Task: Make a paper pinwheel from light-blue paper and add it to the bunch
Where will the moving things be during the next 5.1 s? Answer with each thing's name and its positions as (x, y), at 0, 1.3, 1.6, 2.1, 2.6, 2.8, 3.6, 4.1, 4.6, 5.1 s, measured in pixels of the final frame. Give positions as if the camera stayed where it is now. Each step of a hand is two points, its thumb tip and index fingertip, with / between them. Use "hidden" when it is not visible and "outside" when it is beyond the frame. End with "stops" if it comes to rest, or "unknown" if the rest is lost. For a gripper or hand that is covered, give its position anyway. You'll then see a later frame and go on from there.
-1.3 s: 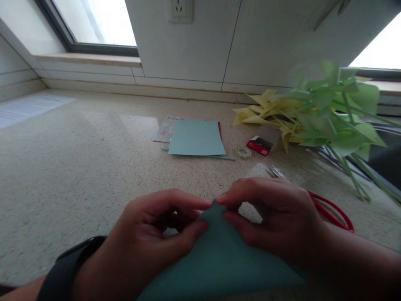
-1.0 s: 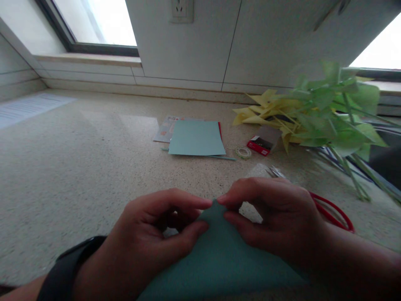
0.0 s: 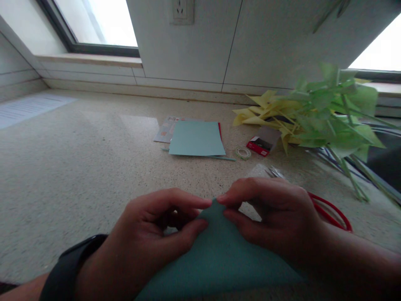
light-blue folded paper: (219, 259) (216, 255) (216, 255) (228, 281) (240, 297) (237, 273) (215, 210) (216, 207) (219, 209) (220, 211)
left hand: (205, 225)/(210, 210) (204, 219)/(207, 205) (204, 217)/(192, 213) (219, 243)/(192, 256) (221, 269)/(180, 282) (213, 238)/(179, 264) (187, 196)/(185, 228) (186, 193)/(178, 228) (188, 195)/(176, 231) (188, 201)/(176, 234)
right hand: (224, 217)/(220, 210) (218, 228)/(221, 221) (218, 220)/(232, 226) (223, 250)/(238, 251) (228, 274)/(238, 273) (248, 202)/(231, 229) (223, 190)/(213, 184) (232, 180)/(222, 184) (254, 155)/(253, 173) (275, 144)/(271, 155)

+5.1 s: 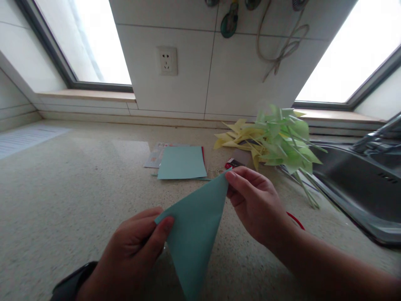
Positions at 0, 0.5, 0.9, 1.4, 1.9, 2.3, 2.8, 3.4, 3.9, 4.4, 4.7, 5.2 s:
light-blue folded paper: (194, 227) (194, 230) (194, 231) (189, 225) (184, 212) (182, 196) (174, 194) (170, 192) (169, 192) (169, 194) (170, 193) (187, 266)
left hand: (170, 221)/(161, 253) (171, 222)/(160, 254) (170, 221)/(161, 255) (166, 214)/(165, 241) (162, 202)/(155, 236) (157, 193)/(152, 224) (155, 188)/(148, 216) (153, 186)/(147, 210) (153, 186)/(146, 209) (152, 186)/(146, 209) (151, 185)/(147, 207) (183, 223)/(166, 245)
right hand: (226, 173)/(228, 179) (231, 170)/(235, 179) (234, 168)/(238, 181) (207, 193)/(208, 208) (184, 235)/(181, 244) (179, 238)/(189, 258) (179, 243)/(186, 261) (179, 246)/(190, 259) (179, 251)/(190, 260) (182, 252)/(196, 264) (197, 277)/(206, 288) outside/(176, 255)

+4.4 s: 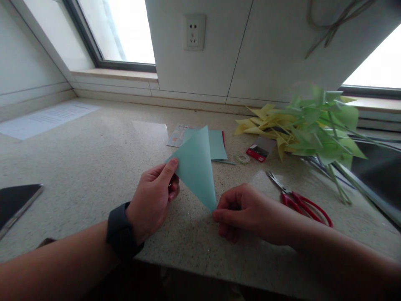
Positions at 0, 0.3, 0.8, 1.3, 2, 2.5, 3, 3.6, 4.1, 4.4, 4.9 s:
light-blue folded paper: (197, 168) (197, 167) (212, 229) (211, 225) (211, 226) (210, 212) (210, 213) (227, 213) (225, 211) (225, 215) (238, 223)
left hand: (182, 159)/(175, 179) (181, 158)/(176, 178) (208, 196)/(191, 212) (206, 196)/(192, 212) (209, 198)/(197, 209) (205, 190)/(195, 196) (205, 190)/(194, 197) (204, 217)/(216, 201) (200, 274)/(215, 234) (195, 276)/(201, 233) outside/(225, 256)
right hand: (207, 218)/(219, 230) (221, 239)/(229, 249) (218, 275)/(204, 218) outside/(197, 229) outside/(189, 254) outside/(188, 255) (230, 300)/(186, 282) (222, 297)/(208, 235) (249, 288)/(227, 233) (271, 285)/(252, 230) (282, 297)/(271, 252)

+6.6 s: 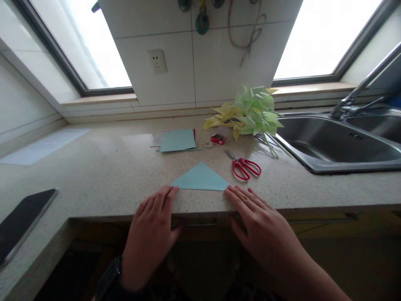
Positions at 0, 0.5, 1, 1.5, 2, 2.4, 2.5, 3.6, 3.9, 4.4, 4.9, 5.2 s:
light-blue folded paper: (201, 179) (206, 193) (187, 232) (200, 266) (207, 282) (210, 272) (208, 268) (218, 258) (215, 252) (218, 254) (225, 264) (221, 262)
left hand: (175, 216)/(177, 190) (176, 221)/(177, 197) (184, 234)/(179, 252) (194, 258)/(197, 264) (205, 279)/(214, 277) (212, 288)/(217, 269) (210, 279)/(215, 264) (220, 294)/(218, 247) (209, 258)/(208, 243) (204, 256)/(199, 241) (202, 268)/(201, 263) (200, 272)/(198, 270)
right hand: (235, 213)/(225, 192) (236, 215)/(228, 211) (213, 274)/(206, 274) outside outside (224, 284)/(223, 289) (227, 286)/(223, 289) (221, 244)/(224, 248) (222, 242)/(227, 241) (231, 245)/(238, 224) (235, 271)/(244, 233) (226, 294)/(236, 258)

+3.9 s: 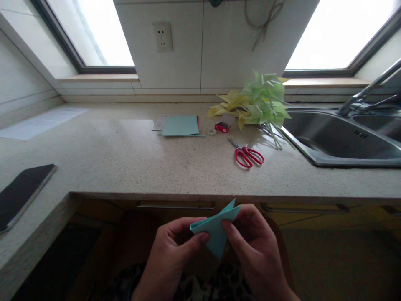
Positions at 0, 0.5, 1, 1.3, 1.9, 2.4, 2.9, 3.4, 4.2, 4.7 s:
light-blue folded paper: (216, 230) (219, 232) (225, 240) (222, 239) (222, 243) (220, 245) (215, 259) (209, 249) (209, 252) (206, 256)
left hand: (210, 235)/(208, 222) (205, 233)/(200, 220) (203, 244)/(201, 239) (200, 246)/(199, 245) (199, 253)/(194, 252) (203, 250)/(201, 231) (200, 243)/(203, 238) (193, 235)/(196, 228) (191, 246)/(195, 242) (189, 247)/(197, 246)
right hand: (223, 221)/(228, 221) (232, 224)/(240, 207) (235, 246)/(247, 214) (225, 267)/(237, 235) (231, 257)/(231, 247) (224, 236)/(234, 237) (224, 232)/(224, 240) (228, 228)/(233, 243) (230, 235)/(229, 241) (233, 241)/(230, 251)

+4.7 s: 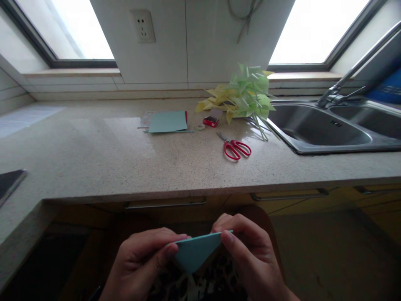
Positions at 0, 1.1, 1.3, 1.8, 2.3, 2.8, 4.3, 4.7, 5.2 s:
light-blue folded paper: (195, 250) (203, 255) (209, 254) (211, 259) (208, 263) (208, 264) (201, 256) stops
left hand: (178, 243)/(186, 241) (190, 244)/(196, 248) (195, 249)/(197, 242) (188, 255)/(195, 254) (186, 257)/(193, 262) (185, 254)/(191, 265) (182, 262)/(190, 262) (182, 250)/(185, 250) (181, 249)/(182, 256)
right hand: (222, 232)/(219, 242) (240, 235)/(230, 240) (247, 236)/(237, 239) (247, 257)/(237, 247) (247, 252)/(236, 253) (246, 250)/(238, 259) (230, 249)/(229, 249) (235, 245)/(233, 247) (235, 244)/(234, 248)

